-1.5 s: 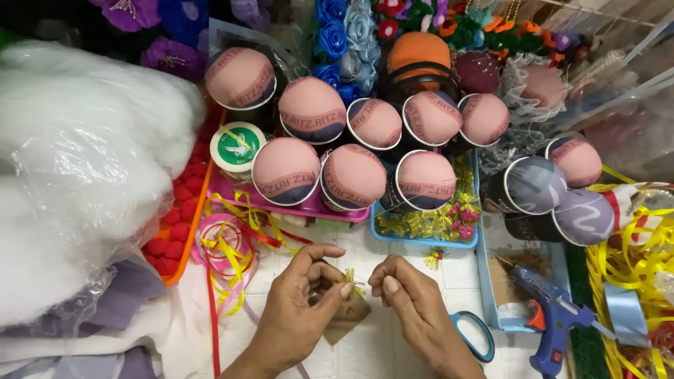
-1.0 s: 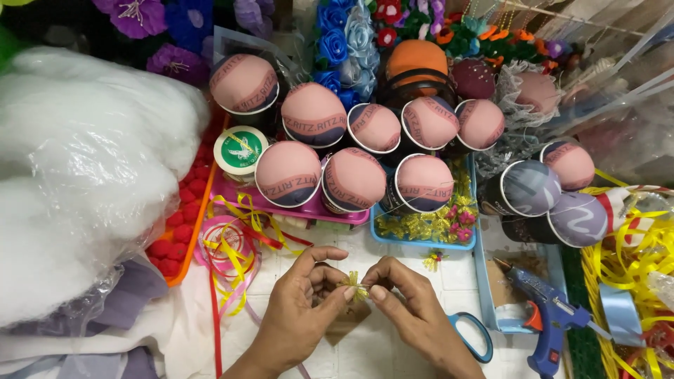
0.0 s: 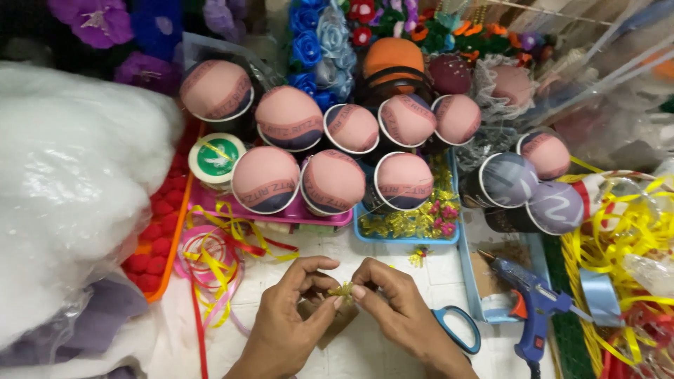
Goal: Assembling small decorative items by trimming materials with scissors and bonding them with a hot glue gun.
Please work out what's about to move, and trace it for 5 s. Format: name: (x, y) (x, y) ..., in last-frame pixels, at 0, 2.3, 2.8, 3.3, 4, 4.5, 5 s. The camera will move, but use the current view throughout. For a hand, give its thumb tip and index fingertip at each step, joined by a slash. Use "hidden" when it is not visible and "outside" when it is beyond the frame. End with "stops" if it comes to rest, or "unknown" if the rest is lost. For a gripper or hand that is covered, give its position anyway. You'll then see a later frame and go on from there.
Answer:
small gold ribbon bow: (343, 292) (362, 288) (358, 285) (354, 287) (367, 278) (360, 268) (337, 263)
blue-handled scissors: (449, 325) hidden (389, 342) (412, 338) (422, 320) (448, 333) (448, 333)
left hand: (337, 299)/(335, 266) (358, 301)/(353, 275) (355, 298)/(349, 266) (354, 297)/(338, 266) (357, 290)/(349, 261) (352, 280)/(351, 270) (337, 272)/(334, 251)

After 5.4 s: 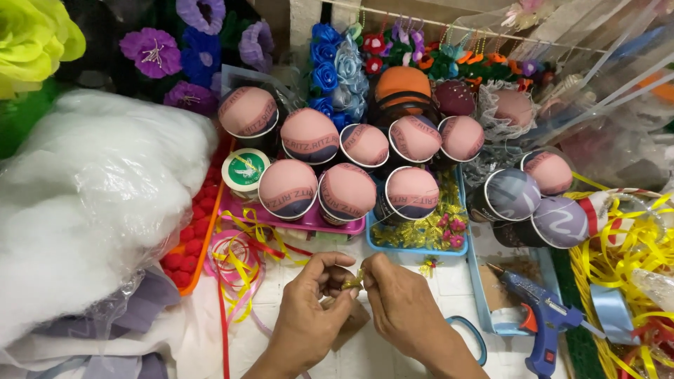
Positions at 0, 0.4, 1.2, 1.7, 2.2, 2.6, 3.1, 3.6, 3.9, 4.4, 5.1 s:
left hand: (353, 290)/(352, 263) (356, 286)/(347, 262) (355, 285)/(358, 289) (347, 278)/(350, 283) (355, 286)/(357, 293) (347, 276)/(347, 269) (351, 279)/(351, 282) (345, 274)/(347, 279) (353, 281)/(354, 287) (347, 276)/(347, 283) (341, 270)/(340, 272)
right hand: (371, 282)/(368, 282) (368, 273)/(356, 276) (365, 269)/(368, 287) (365, 270)/(353, 275) (363, 274)/(366, 283) (360, 275)/(365, 286) (361, 274)/(365, 281) (362, 277)/(363, 285) (359, 273)/(357, 281) (355, 280)/(360, 290) (349, 281)/(359, 293)

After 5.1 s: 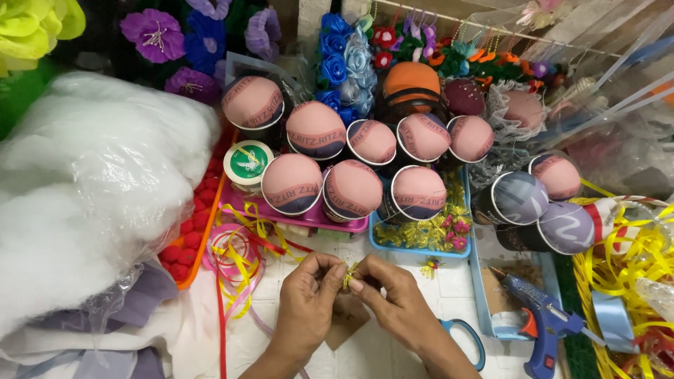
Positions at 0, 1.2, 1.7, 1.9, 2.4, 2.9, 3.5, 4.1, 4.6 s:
small gold ribbon bow: (350, 277) (358, 267) (361, 261) (357, 267) (350, 268) (361, 275) (360, 281) (363, 282) (365, 281)
left hand: (343, 268)/(343, 270) (351, 274)/(350, 259) (342, 268)/(351, 287) (347, 270)/(353, 287) (350, 277)/(346, 282) (353, 283)/(354, 286) (358, 286)/(357, 289) (356, 285)/(358, 287) (354, 281)/(357, 278)
right hand: (351, 280)/(361, 291) (364, 275)/(370, 285) (373, 268)/(377, 274) (377, 273)/(372, 273) (370, 273)/(366, 273) (380, 267)/(360, 259) (370, 272)/(369, 282) (373, 271)/(372, 282) (377, 272)/(375, 283)

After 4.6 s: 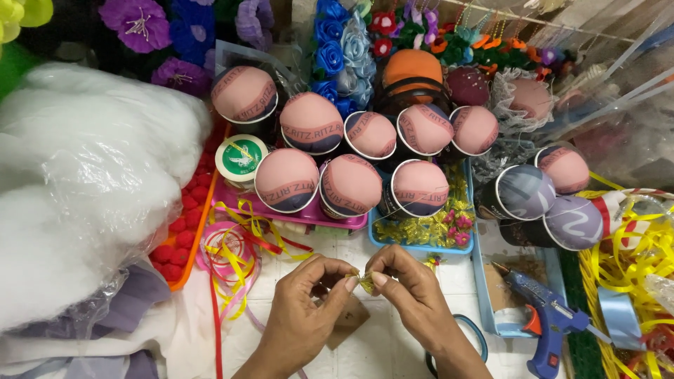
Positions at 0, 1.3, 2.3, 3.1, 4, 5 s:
small gold ribbon bow: (363, 281) (361, 289) (358, 292) (359, 289) (358, 298) (364, 300)
left hand: (351, 281)/(355, 278) (351, 285)/(353, 291) (349, 285)/(352, 291) (357, 285)/(355, 277) (349, 285)/(352, 289) (357, 290)/(357, 291)
right hand: (375, 272)/(373, 283) (371, 281)/(371, 290) (368, 280)/(361, 289) (371, 283)/(372, 290) (369, 283)/(369, 295) (368, 283)/(366, 298)

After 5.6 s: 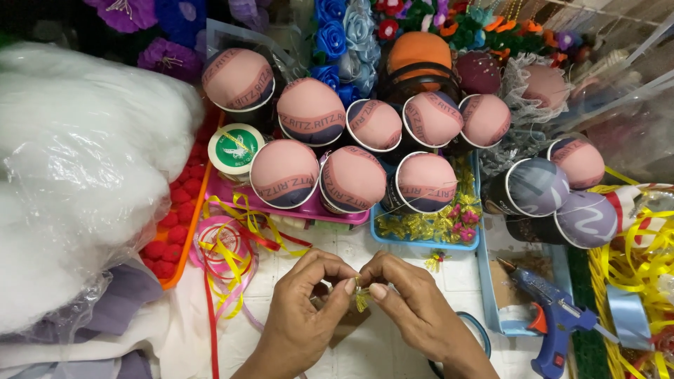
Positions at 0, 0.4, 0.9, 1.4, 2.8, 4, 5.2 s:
small gold ribbon bow: (360, 295) (358, 298) (359, 301) (359, 303) (363, 295) (364, 288) (358, 281)
right hand: (374, 284)/(360, 289) (364, 289)/(364, 296) (364, 286)/(365, 296) (364, 288)/(366, 295) (375, 285)/(376, 296) (372, 283)/(375, 290) (369, 275)/(366, 287)

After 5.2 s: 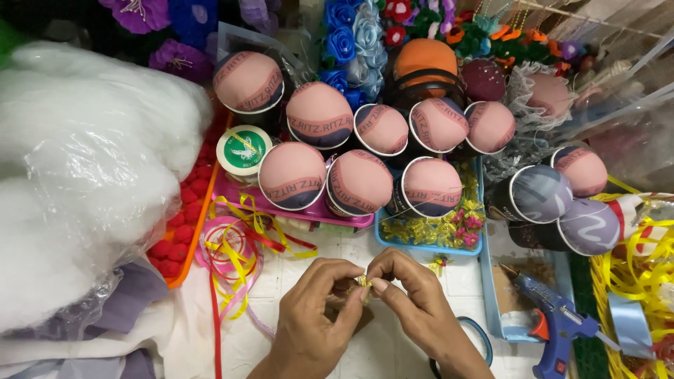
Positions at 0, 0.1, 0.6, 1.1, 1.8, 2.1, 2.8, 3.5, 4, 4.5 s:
small gold ribbon bow: (363, 283) (365, 281) (360, 283) (356, 281) (351, 285) (346, 273) (358, 275) (351, 275) (361, 287) (357, 283)
left hand: (358, 288)/(360, 274) (359, 284)/(352, 272) (355, 277)/(356, 284) (352, 271)/(350, 284) (349, 272)/(348, 286) (339, 260)/(342, 273) (353, 270)/(351, 279) (344, 263)/(344, 279) (362, 279)/(359, 296) (358, 275)/(357, 292)
right hand: (374, 277)/(370, 290) (375, 277)/(369, 288) (372, 282)/(370, 289) (380, 270)/(369, 275) (361, 282)/(365, 295) (373, 271)/(368, 280) (371, 271)/(368, 281) (368, 273)/(364, 278) (368, 270)/(372, 288) (363, 280)/(372, 289)

